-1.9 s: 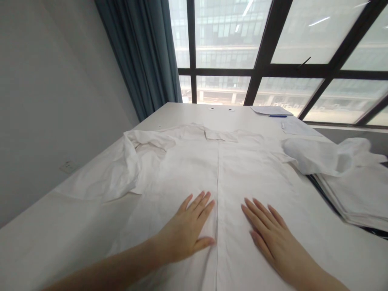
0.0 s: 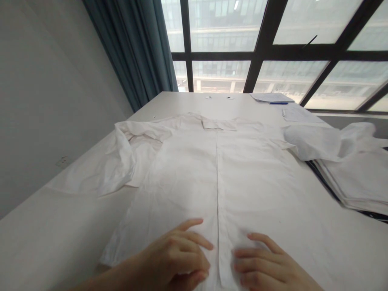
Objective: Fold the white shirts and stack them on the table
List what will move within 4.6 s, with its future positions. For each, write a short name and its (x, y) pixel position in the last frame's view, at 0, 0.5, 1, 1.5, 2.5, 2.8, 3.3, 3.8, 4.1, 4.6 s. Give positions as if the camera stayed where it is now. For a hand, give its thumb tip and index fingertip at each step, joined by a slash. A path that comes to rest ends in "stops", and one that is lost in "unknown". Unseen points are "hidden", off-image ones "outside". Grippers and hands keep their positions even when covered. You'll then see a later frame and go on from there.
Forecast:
left hand: (204, 276)/(211, 281) outside/(228, 274) (210, 287)/(227, 279) (210, 290)/(226, 278) (192, 178)/(196, 163) (189, 176)/(193, 165) (188, 176)/(193, 165) (188, 174)/(192, 161) (182, 166)/(178, 147) (187, 172)/(185, 153)
right hand: (248, 290)/(238, 282) (248, 248)/(232, 225) (218, 178)/(212, 163) (217, 163)/(214, 152) (264, 150)/(263, 143) (288, 142)/(288, 136) (338, 144)/(349, 132) (319, 125)/(318, 105) (238, 177)/(226, 174) (235, 179)/(224, 169)

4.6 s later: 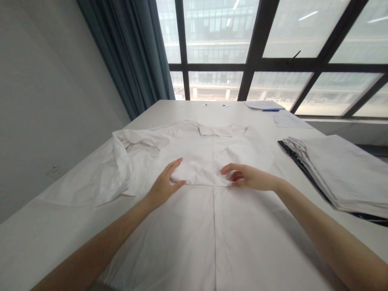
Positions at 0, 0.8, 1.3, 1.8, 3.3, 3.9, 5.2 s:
left hand: (184, 179)/(183, 160) (186, 182)/(188, 178) (172, 181)/(177, 179) (166, 185)/(169, 190) (204, 211)/(207, 209) unknown
right hand: (232, 185)/(221, 175) (267, 149)/(261, 145) (268, 154)/(266, 149) (268, 156)/(265, 153) (271, 155)/(265, 154) (248, 153)/(247, 147) (226, 158)/(223, 153)

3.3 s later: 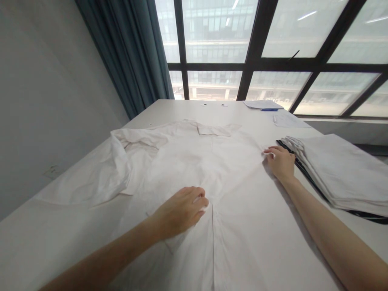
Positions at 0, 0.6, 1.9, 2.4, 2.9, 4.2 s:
right hand: (269, 154)/(263, 153) (246, 152)/(245, 146) (225, 157)/(221, 152) (224, 160)/(218, 155) (209, 178)/(207, 178) (219, 169)/(214, 170)

